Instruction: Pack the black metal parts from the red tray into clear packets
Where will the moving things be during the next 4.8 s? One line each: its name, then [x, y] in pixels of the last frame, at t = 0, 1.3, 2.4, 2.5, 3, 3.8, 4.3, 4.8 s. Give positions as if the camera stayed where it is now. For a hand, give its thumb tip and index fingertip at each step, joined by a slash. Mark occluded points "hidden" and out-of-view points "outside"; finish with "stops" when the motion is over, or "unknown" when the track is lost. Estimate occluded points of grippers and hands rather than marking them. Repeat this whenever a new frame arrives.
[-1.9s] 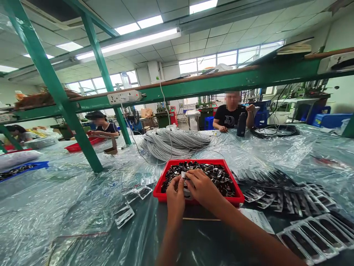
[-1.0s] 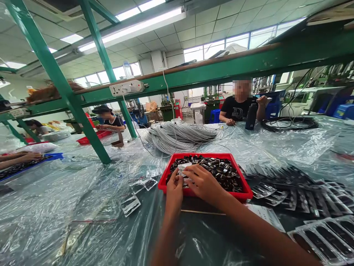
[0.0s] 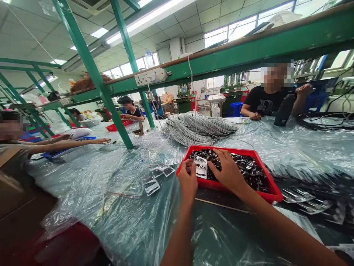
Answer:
thin wooden stick: [221, 205] [221, 205] [221, 205] [213, 205] [251, 244] [322, 208] [259, 194] [267, 202]
clear packet with white card: [200, 167] [203, 170] [163, 172] [165, 172] hidden hidden hidden hidden
clear packet with white card: [298, 223] [298, 223] [298, 223] [298, 223] [298, 223] [266, 233] [242, 229] [240, 231]
left hand: [195, 163]/[193, 161] [203, 168]/[203, 172] [160, 166]/[160, 169] [160, 166]/[159, 171] [180, 159]/[178, 159] [251, 240]/[253, 228] [246, 237]/[237, 222] [249, 237]/[237, 224]
right hand: [208, 160]/[211, 150] [202, 169]/[207, 173] [212, 173]/[205, 175] [220, 203]/[210, 204] [276, 248]/[269, 247] [285, 201]/[269, 202] [236, 191]/[236, 209] [245, 207]/[253, 225]

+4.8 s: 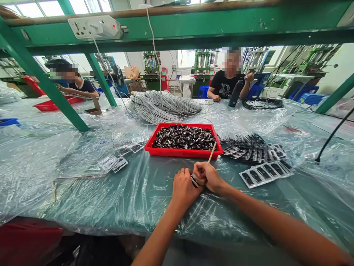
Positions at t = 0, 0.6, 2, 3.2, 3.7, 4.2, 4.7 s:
thin wooden stick: [211, 156] [209, 153] [200, 171] [190, 162] stops
clear packet with white card: [195, 181] [198, 181] [179, 169] [167, 140] [169, 139] [167, 134] [168, 130]
left hand: [200, 183]/[193, 177] [200, 182]/[194, 177] [179, 162]/[179, 162] [162, 139]/[163, 136] [169, 136]/[167, 132] [162, 134]/[160, 133] [166, 134]/[166, 135]
right hand: [197, 163]/[201, 173] [194, 159]/[198, 170] [210, 169]/[202, 169] [183, 128]/[181, 125] [169, 138]/[168, 138] [169, 135]/[172, 129] [169, 132]/[171, 133]

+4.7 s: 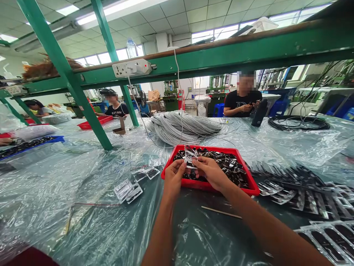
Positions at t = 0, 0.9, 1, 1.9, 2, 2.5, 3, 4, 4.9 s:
thin wooden stick: [221, 212] [232, 216] [233, 216] outside outside [259, 221] [227, 199] [213, 193] [218, 188]
clear packet with white card: [311, 245] [311, 245] [311, 245] [254, 225] [228, 219] [217, 212] [209, 217] [205, 224] [207, 222]
right hand: [192, 160]/[193, 160] [196, 193]/[193, 192] [210, 210]/[207, 208] outside outside [253, 183]/[244, 204] [212, 182]/[208, 202] [198, 193]/[204, 215] [201, 190]/[209, 209]

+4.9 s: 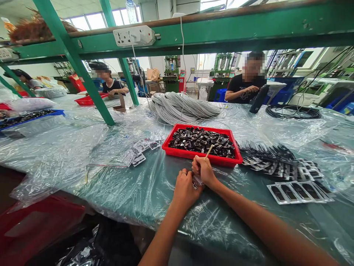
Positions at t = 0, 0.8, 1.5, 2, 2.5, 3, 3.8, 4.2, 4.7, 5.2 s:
thin wooden stick: [207, 154] [216, 153] [199, 151] [204, 175] stops
clear packet with white card: [196, 181] [199, 180] [197, 184] [192, 153] [192, 143] [187, 139] [184, 140] [190, 132] [189, 133] [149, 140]
left hand: [201, 185]/[195, 179] [201, 187]/[197, 179] [198, 192]/[194, 178] [190, 146]/[189, 147] [190, 139]/[190, 141] [184, 138]/[182, 137] [179, 138]/[177, 138] [185, 136]/[183, 137] [188, 139]/[185, 140] [152, 137]/[149, 137]
right hand: [194, 156]/[199, 170] [200, 154]/[203, 167] [200, 164]/[205, 170] [201, 152]/[192, 146] [190, 139]/[192, 142] [199, 132]/[196, 128] [194, 133]/[195, 130] [189, 135]/[191, 135] [186, 141]/[192, 140] [188, 145]/[183, 138]

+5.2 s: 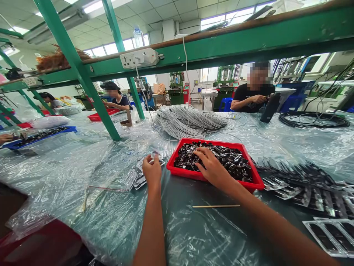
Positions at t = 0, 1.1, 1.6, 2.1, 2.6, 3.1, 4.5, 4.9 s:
thin wooden stick: [217, 206] hidden [271, 191] [250, 193] [274, 203] [250, 189] [256, 189] [239, 199]
clear packet with white card: [321, 236] [312, 230] [247, 223] [236, 226] [239, 223] [237, 229] [246, 224] [232, 220]
left hand: [157, 155]/[154, 154] [304, 235]/[303, 228] [253, 239]/[239, 216] [242, 233]/[233, 217] [246, 238]/[235, 217] [244, 237]/[238, 225] [249, 231]/[241, 219] [235, 231]/[226, 212]
right hand: [197, 165]/[191, 157] outside [256, 183]/[244, 189] [233, 196]/[245, 217] [252, 206]/[270, 228] [236, 197]/[250, 214] [243, 199]/[259, 217] [250, 209]/[254, 220]

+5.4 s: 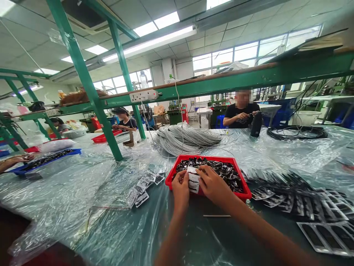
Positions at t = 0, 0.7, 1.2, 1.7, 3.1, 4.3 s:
clear packet with white card: [193, 180] [188, 176] [186, 173] [188, 175] [187, 178] [188, 170]
left hand: [189, 171]/[188, 172] [185, 172]/[183, 169] [185, 172]/[181, 168] [187, 171]/[186, 170] [186, 174]/[187, 173] [183, 170]/[184, 165]
right hand: [201, 178]/[193, 173] [200, 160]/[199, 161] [188, 175]/[182, 168] [190, 175]/[185, 169] [190, 176]/[186, 175] [190, 169]/[191, 160]

